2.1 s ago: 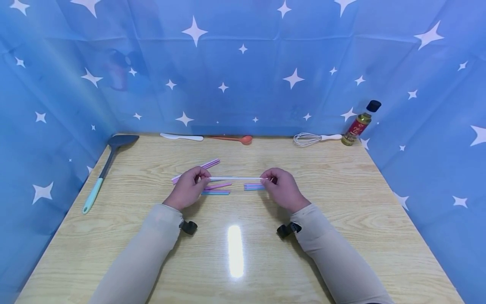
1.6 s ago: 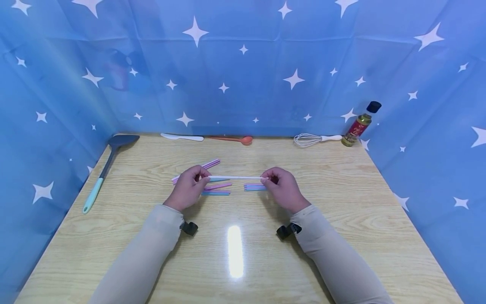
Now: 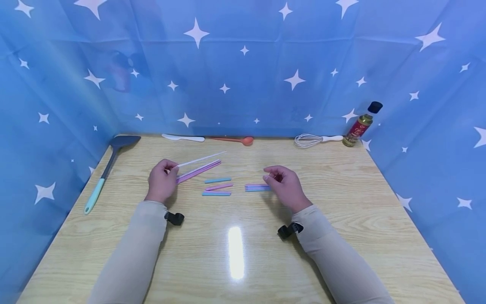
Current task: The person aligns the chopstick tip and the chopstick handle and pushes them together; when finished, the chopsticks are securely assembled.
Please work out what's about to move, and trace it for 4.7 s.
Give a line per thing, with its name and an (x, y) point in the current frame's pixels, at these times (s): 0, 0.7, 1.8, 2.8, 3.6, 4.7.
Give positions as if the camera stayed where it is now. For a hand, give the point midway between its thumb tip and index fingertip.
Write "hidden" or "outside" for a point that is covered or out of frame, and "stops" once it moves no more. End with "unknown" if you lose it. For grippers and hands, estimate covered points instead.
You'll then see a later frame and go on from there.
blue chopstick handle: (216, 195) (216, 195) (216, 195) (221, 190) stops
blue chopstick tip: (258, 191) (258, 191) (258, 191) (251, 190) (247, 188) (249, 186)
left hand: (183, 167) (177, 174) (214, 193) (216, 192) (218, 192) (220, 190)
right hand: (270, 174) (271, 174) (270, 193) (267, 193) (265, 189) (265, 185)

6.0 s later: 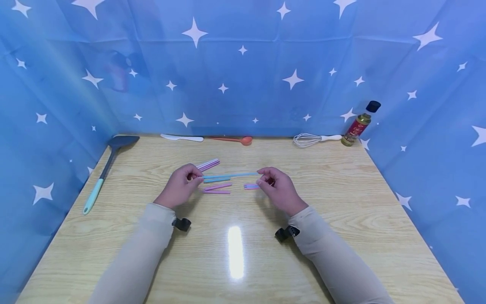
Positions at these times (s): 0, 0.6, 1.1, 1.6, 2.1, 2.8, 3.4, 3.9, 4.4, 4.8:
blue chopstick handle: (214, 177) (193, 178) (192, 178) stops
blue chopstick tip: (244, 174) (216, 169) (212, 167) stops
blue chopstick handle: (217, 181) (217, 181) (217, 181) (217, 181) (217, 185) (217, 192) (219, 188) (225, 185) stops
left hand: (208, 178) (187, 182) (185, 182) (214, 184) (215, 190) (215, 193) (216, 189) (219, 187) (219, 183) (220, 183)
right hand: (264, 177) (265, 177) (268, 182) (270, 189) (270, 190) (275, 192) (269, 190) (266, 189) (265, 186) (265, 185)

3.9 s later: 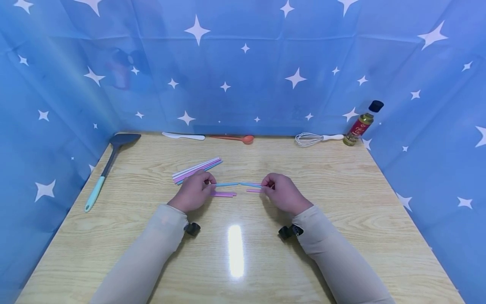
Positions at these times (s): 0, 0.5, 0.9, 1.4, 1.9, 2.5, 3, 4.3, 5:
blue chopstick handle: (226, 184) (226, 182) (227, 183) (210, 175) (199, 178) stops
blue chopstick tip: (252, 185) (250, 184) (250, 183) (235, 171) (220, 170) (215, 166) stops
pink chopstick tip: (255, 191) (255, 191) (255, 191) (255, 191) (255, 191) (255, 191) (258, 191) (248, 191) (246, 186)
left hand: (221, 186) (221, 182) (221, 182) (206, 177) (193, 183) (199, 184) (212, 196) (217, 192) (215, 184)
right hand: (268, 188) (266, 185) (266, 184) (267, 178) (267, 178) (270, 189) (275, 194) (267, 191) (264, 186)

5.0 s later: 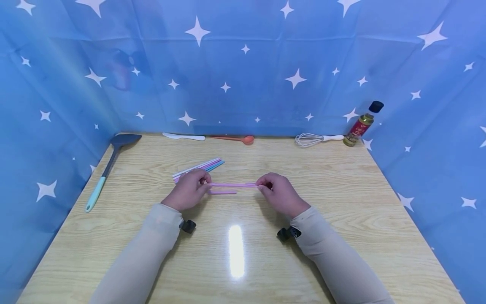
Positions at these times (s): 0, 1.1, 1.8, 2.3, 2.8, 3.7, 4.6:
pink chopstick handle: (221, 185) (196, 180) (200, 178) stops
pink chopstick tip: (246, 186) (215, 168) stops
pink chopstick handle: (222, 193) (222, 193) (224, 192) (224, 194) (227, 199) (229, 202) (209, 187)
pink chopstick tip: (251, 183) (251, 183) (256, 185) (258, 190) (251, 199) (248, 202) (231, 178)
left hand: (216, 185) (188, 187) (217, 189) (219, 198) (220, 200) (224, 203) (202, 193)
right hand: (264, 186) (267, 181) (268, 189) (273, 193) (269, 200) (265, 203) (266, 197)

